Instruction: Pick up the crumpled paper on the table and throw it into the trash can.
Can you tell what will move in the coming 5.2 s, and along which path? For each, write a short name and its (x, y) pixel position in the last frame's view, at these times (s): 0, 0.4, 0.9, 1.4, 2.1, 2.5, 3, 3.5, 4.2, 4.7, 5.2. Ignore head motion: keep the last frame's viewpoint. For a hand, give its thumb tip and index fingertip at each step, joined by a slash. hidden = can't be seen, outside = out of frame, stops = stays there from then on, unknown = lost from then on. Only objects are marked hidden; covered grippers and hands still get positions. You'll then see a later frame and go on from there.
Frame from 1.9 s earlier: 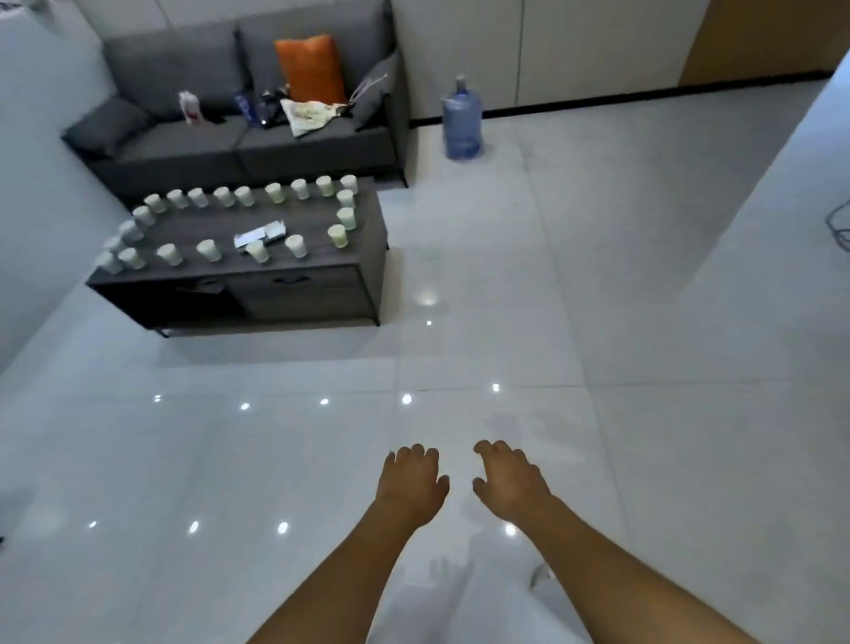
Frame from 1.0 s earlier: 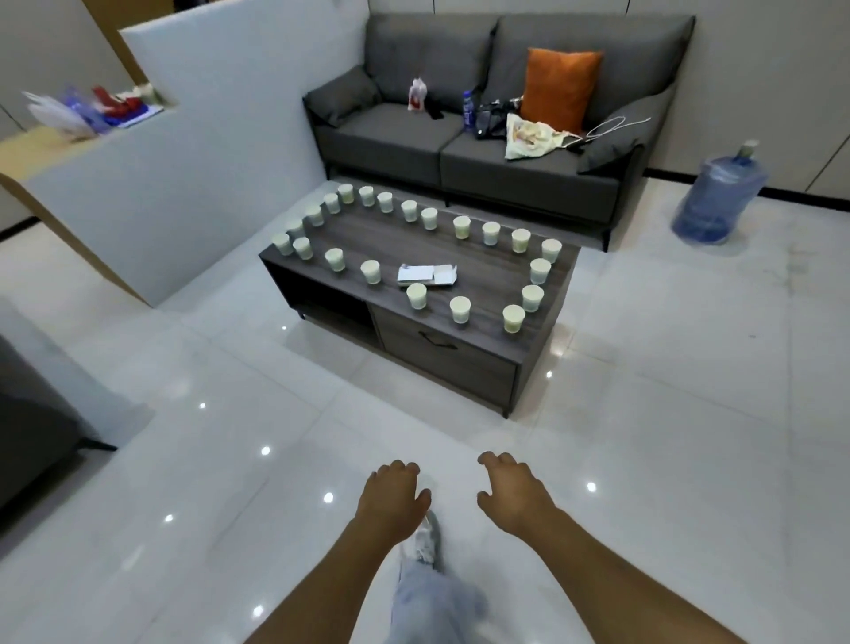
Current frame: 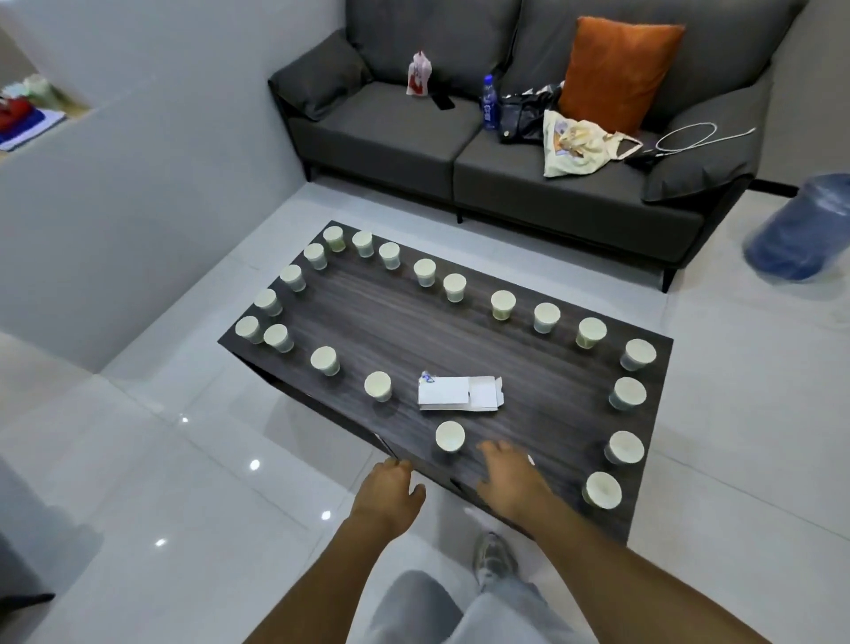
flattened white paper box: (460, 392) (460, 392) (460, 392) (461, 389) (497, 379) (500, 522) outside hidden hidden hidden hidden
left hand: (424, 477)/(413, 462) (380, 401)/(377, 396) (400, 351)/(397, 350) (410, 361)/(409, 357) (421, 352)/(423, 350) (453, 407)/(458, 400) outside outside unknown
right hand: (479, 476)/(480, 448) (431, 402)/(436, 384) (433, 385)/(436, 368) (445, 406)/(428, 371) (456, 366)/(481, 330) (469, 466)/(526, 440) outside unknown

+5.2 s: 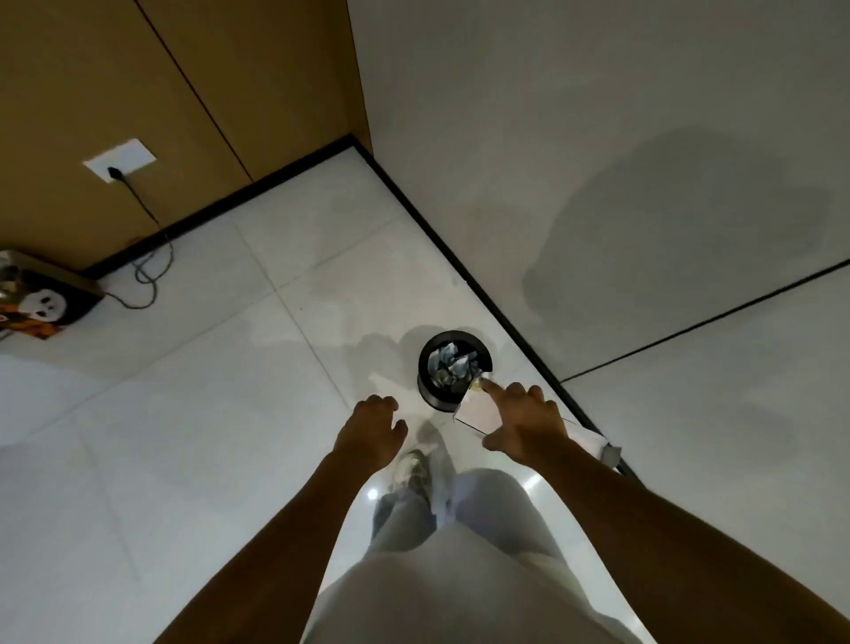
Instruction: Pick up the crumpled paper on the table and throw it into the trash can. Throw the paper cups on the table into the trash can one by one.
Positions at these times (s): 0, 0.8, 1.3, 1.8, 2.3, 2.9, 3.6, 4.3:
flattened white paper box: (534, 425) (471, 377) (456, 374) (455, 363) stops
left hand: (402, 415)/(394, 400) (420, 369)/(415, 365) (414, 384)/(409, 380) (401, 355)/(392, 348) (381, 470)/(362, 466) outside outside unknown
right hand: (482, 435)/(485, 373) (448, 373)/(457, 347) (440, 364)/(455, 348) (429, 343)/(427, 323) (401, 441)/(369, 417) outside outside unknown

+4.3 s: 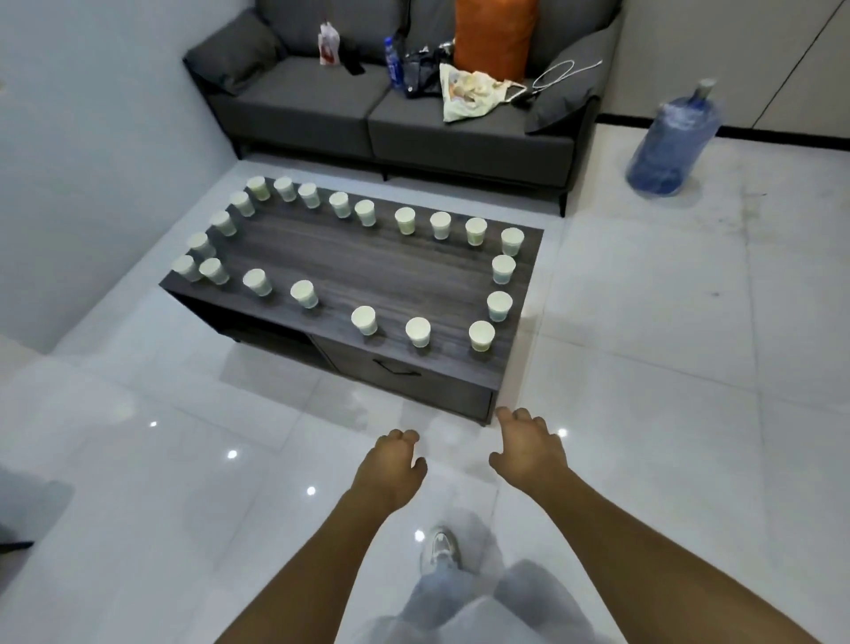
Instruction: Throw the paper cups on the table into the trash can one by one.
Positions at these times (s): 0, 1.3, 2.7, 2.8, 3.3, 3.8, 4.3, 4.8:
white paper cup: (481, 335) (477, 334) (629, 421) (655, 507) outside hidden hidden hidden
white paper cup: (418, 332) (422, 327) (609, 361) (646, 438) outside hidden hidden hidden
left hand: (420, 453)/(414, 431) (435, 338)/(427, 315) (593, 371)/(641, 358) (627, 447)/(683, 439) outside unknown
right hand: (498, 451)/(498, 414) (469, 345)/(474, 322) (604, 414)/(666, 410) (627, 494)/(701, 502) outside unknown

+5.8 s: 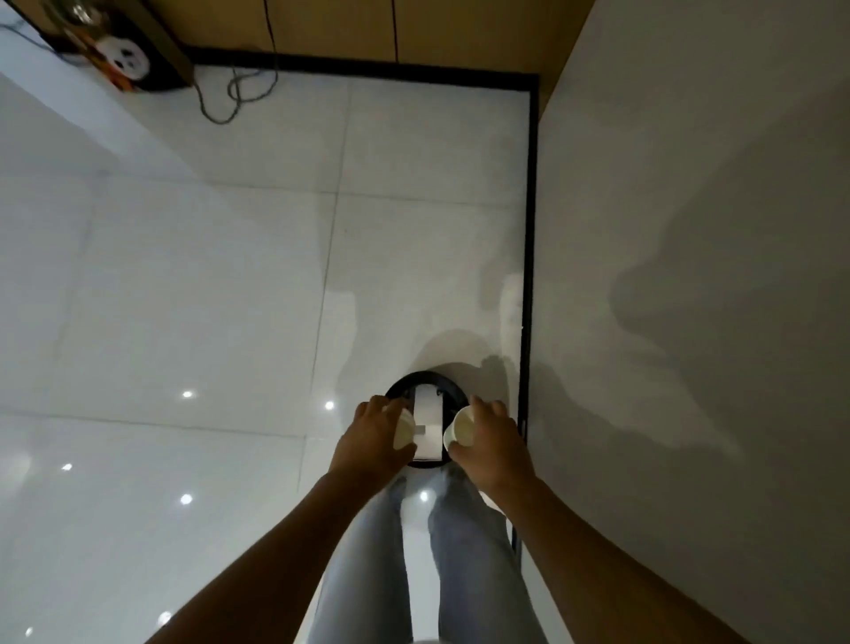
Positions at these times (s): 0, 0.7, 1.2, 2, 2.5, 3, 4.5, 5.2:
white paper cup: (461, 429) (435, 400) stops
white paper cup: (402, 429) (415, 402) stops
left hand: (418, 442)/(403, 396) (423, 413)/(411, 382) (424, 417)/(410, 380) (302, 508)/(268, 468) outside unknown
right hand: (449, 439)/(472, 390) (427, 408)/(438, 375) (428, 413)/(441, 376) (330, 493)/(310, 430) outside outside outside outside

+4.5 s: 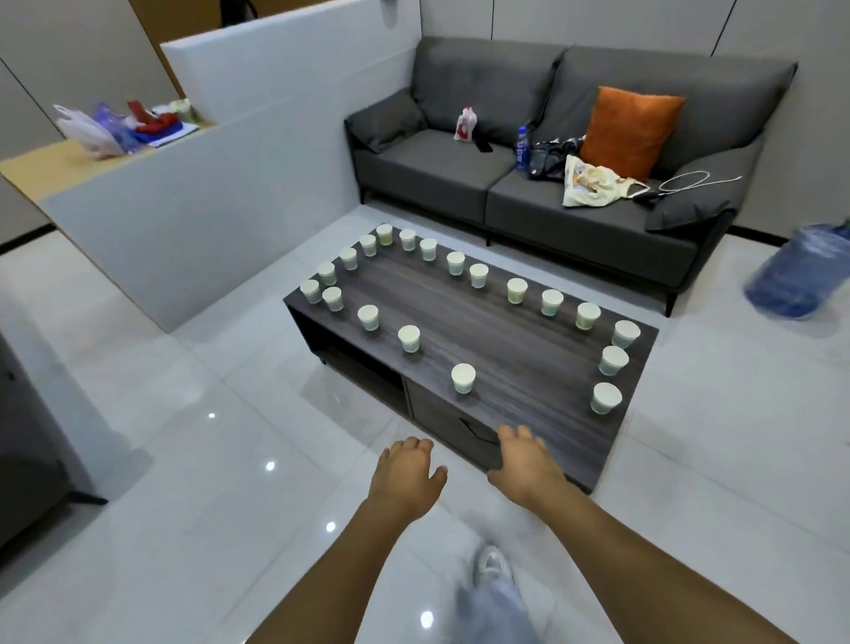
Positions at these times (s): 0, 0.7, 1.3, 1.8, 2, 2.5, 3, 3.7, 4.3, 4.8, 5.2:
white paper cup: (464, 378) (464, 378) (464, 378) (461, 379) (456, 370) (479, 334) (486, 377) outside hidden hidden hidden
white paper cup: (409, 339) (409, 339) (409, 339) (414, 341) (418, 345) (460, 318) (486, 348) outside hidden hidden hidden
left hand: (444, 463)/(430, 439) (426, 329)/(417, 325) (411, 317)/(415, 307) (415, 344)/(423, 330) (420, 344)/(428, 333) (452, 317)/(473, 312) (475, 345)/(512, 350) outside unknown
right hand: (492, 468)/(497, 428) (472, 352)/(479, 333) (443, 354)/(461, 342) (450, 378)/(467, 365) (448, 368)/(462, 357) (465, 332)/(487, 323) (474, 361)/(510, 373) outside unknown

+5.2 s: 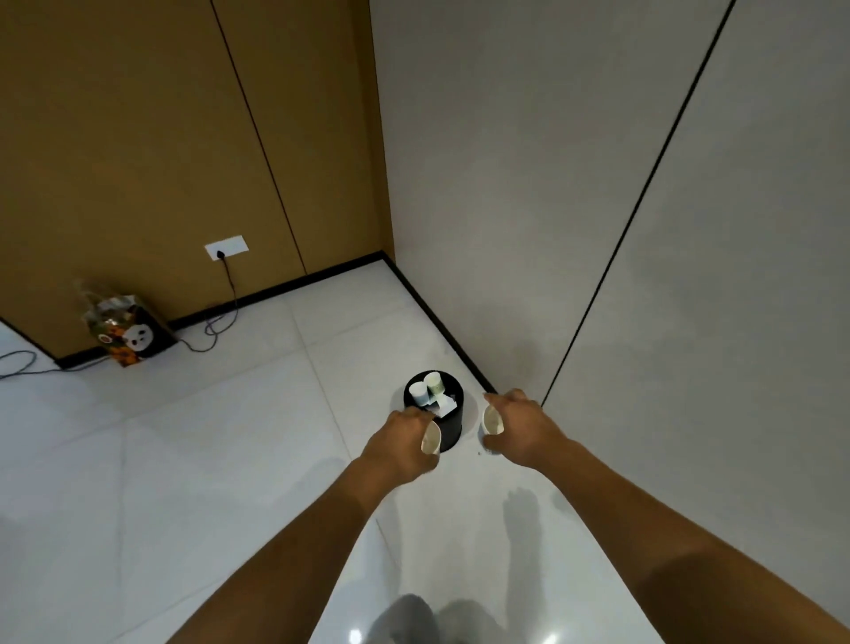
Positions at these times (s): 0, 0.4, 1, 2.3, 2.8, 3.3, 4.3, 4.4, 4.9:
white paper cup: (491, 425) (471, 318) (450, 278) (432, 377) (435, 382) (431, 378) (432, 343) (432, 343) hidden
white paper cup: (430, 438) (424, 335) (416, 301) (424, 382) (426, 389) (422, 387) (420, 351) (420, 351) hidden
left hand: (437, 451)/(433, 415) (428, 340)/(422, 321) (423, 300)/(407, 292) (429, 378)/(416, 371) (433, 382)/(416, 378) (430, 384)/(413, 374) (404, 354)/(383, 356) (399, 368)/(374, 371) outside
right hand: (484, 439)/(487, 393) (466, 326)/(467, 301) (450, 284)/(442, 271) (429, 380)/(422, 370) (432, 387)/(423, 375) (429, 383)/(420, 369) (411, 340)/(391, 332) (406, 350)/(381, 344) (364, 614)/(312, 641)

